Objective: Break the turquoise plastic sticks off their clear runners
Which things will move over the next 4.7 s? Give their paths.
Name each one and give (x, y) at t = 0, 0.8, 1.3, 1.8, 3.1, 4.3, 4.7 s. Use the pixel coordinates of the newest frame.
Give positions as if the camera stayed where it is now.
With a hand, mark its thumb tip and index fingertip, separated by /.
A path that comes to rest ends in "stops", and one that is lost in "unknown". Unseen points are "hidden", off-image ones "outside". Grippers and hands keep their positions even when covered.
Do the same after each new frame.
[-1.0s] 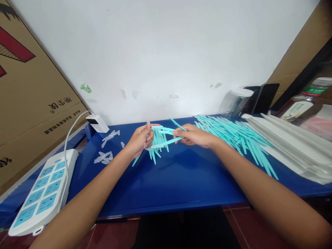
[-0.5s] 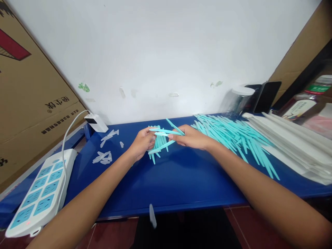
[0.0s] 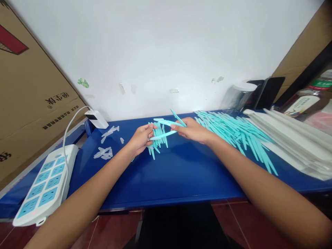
small bunch of turquoise plastic sticks: (171, 127) (167, 134) (165, 135) (166, 135) (170, 138) (180, 126) (182, 127)
left hand: (157, 122)/(156, 129) (149, 119)/(150, 127) (134, 116)/(141, 121) (135, 116)/(141, 121) (137, 128)/(142, 127) (139, 112)/(133, 127) (179, 227)/(180, 212)
right hand: (169, 127)/(178, 133) (167, 136)/(170, 140) (163, 137)/(169, 138) (163, 140)/(169, 139) (163, 136)/(167, 142) (174, 121)/(175, 129) (175, 120)/(176, 128)

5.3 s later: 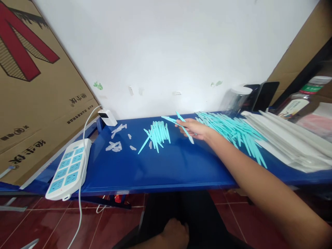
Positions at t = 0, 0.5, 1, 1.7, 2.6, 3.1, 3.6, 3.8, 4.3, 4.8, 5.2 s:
small bunch of turquoise plastic sticks: (181, 124) (178, 132) (177, 135) (176, 136) (180, 117) (170, 124) (170, 122) (169, 122) (172, 125) (175, 127) (169, 142)
clear plastic cap: hidden (161, 116) (162, 122) (168, 126) hidden hidden hidden hidden hidden hidden hidden
right hand: (176, 121)/(176, 128) (172, 127)/(173, 135) (171, 132)/(174, 140) (171, 133)/(173, 142) (178, 115)/(179, 120) (169, 124)/(171, 130) (168, 125)/(172, 132) (167, 128)/(172, 133) (165, 130)/(175, 138) (164, 129)/(177, 136) (168, 144)/(172, 148)

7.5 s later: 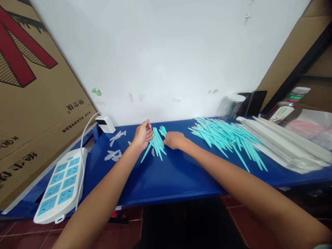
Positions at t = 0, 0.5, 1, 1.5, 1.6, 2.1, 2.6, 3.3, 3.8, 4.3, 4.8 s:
large bunch of turquoise plastic sticks: (164, 133) (180, 130) (186, 122) (189, 122) (189, 122) (191, 121) (190, 122) (194, 118) (192, 119) (188, 120) (185, 124)
clear plastic cap: hidden hidden (154, 145) (149, 195) (149, 195) (149, 195) (149, 195) (149, 195) (160, 167) (164, 124) (169, 130)
left hand: (151, 119)/(149, 127) (152, 123)/(154, 126) (163, 125)/(163, 132) (165, 130)/(166, 131) (167, 129)/(166, 133) (165, 128)/(165, 129) (167, 130)/(164, 130) (154, 171)/(156, 161) (165, 165)/(160, 166) (166, 126)/(162, 123) (168, 130)/(166, 128)
right hand: (163, 142)/(166, 144) (178, 132)/(184, 134) (184, 126)/(191, 128) (187, 126)/(195, 127) (187, 127)/(195, 128) (189, 125)/(197, 127) (189, 126)/(196, 127) (189, 120)/(197, 123) (187, 124)/(195, 125) (187, 125)/(193, 127) (183, 130)/(189, 132)

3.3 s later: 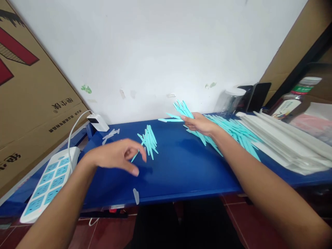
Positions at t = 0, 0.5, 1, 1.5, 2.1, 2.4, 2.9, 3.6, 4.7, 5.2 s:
large bunch of turquoise plastic sticks: (187, 115) (184, 117) (180, 118) (177, 122) (180, 117) (179, 118) (174, 125) (172, 128) (170, 128) (168, 127)
clear plastic cap: (136, 196) (149, 168) (156, 122) (161, 128) hidden hidden hidden hidden hidden hidden
clear plastic cap: (144, 151) (144, 151) (144, 151) (144, 151) (144, 151) (145, 151) (148, 128) (154, 125) (157, 124) hidden
left hand: (140, 173)/(144, 161) (153, 166)/(149, 167) (157, 124)/(154, 121) (159, 128)/(159, 126) (142, 149)/(141, 145) (146, 155)/(146, 153) (148, 128)/(147, 128) (152, 128)/(152, 127) (156, 127)/(156, 124) (153, 124)/(153, 119)
right hand: (181, 117)/(190, 120) (178, 122)/(188, 123) (178, 123)/(186, 125) (174, 128)/(181, 130) (176, 121)/(185, 124) (175, 123)/(184, 126) (172, 130)/(181, 131) (170, 135)/(178, 136) (169, 135)/(174, 137) (167, 134)/(174, 135)

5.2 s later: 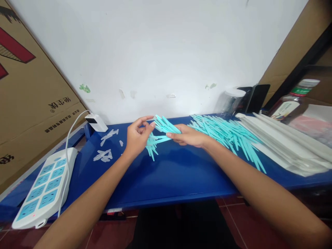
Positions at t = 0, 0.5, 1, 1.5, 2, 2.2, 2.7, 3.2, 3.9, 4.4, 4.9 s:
large bunch of turquoise plastic sticks: (169, 128) (172, 127) (173, 128) (180, 115) (164, 130) (166, 128) (169, 126) (205, 100) (178, 124) (174, 126) (176, 126)
few capped turquoise sticks: hidden hidden hidden hidden (152, 126) (153, 126) (154, 127) (188, 140) (194, 145) stops
left hand: (153, 125)/(153, 119) (139, 126)/(142, 127) (141, 130)/(140, 127) (161, 128)/(161, 137) (163, 128)/(159, 137) (164, 129)/(159, 138) (165, 130)/(162, 138) (189, 135)/(184, 143) (154, 135)/(158, 127) (151, 123)/(153, 132) (155, 129)/(155, 130)
right hand: (167, 135)/(174, 136) (170, 129)/(179, 135) (171, 131)/(178, 136) (176, 116)/(179, 123) (162, 131)/(165, 138) (164, 130)/(168, 136) (163, 130)/(168, 134) (201, 102)/(200, 109) (173, 123)/(174, 132) (170, 129)/(171, 135) (172, 127)/(173, 134)

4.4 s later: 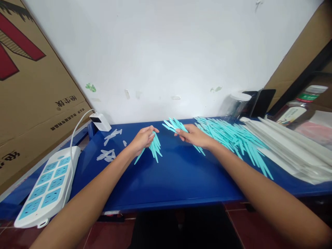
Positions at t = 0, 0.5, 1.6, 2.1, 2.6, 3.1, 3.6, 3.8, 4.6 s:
clear plastic cap: hidden (157, 129) (162, 131) (161, 137) (166, 128) (166, 133) (166, 135) hidden hidden
left hand: (156, 124)/(158, 133) (160, 130)/(160, 131) (162, 132)/(159, 130) (167, 140)/(162, 138) (159, 130)/(159, 126) (159, 129)/(159, 128) (160, 130)/(158, 128) stops
right hand: (175, 130)/(176, 137) (177, 129)/(178, 136) (177, 135)/(179, 141) (174, 138)/(180, 145) (177, 131)/(181, 138) (177, 133)/(186, 143) (177, 134)/(188, 142) (178, 133)/(187, 141) (178, 135)/(191, 142)

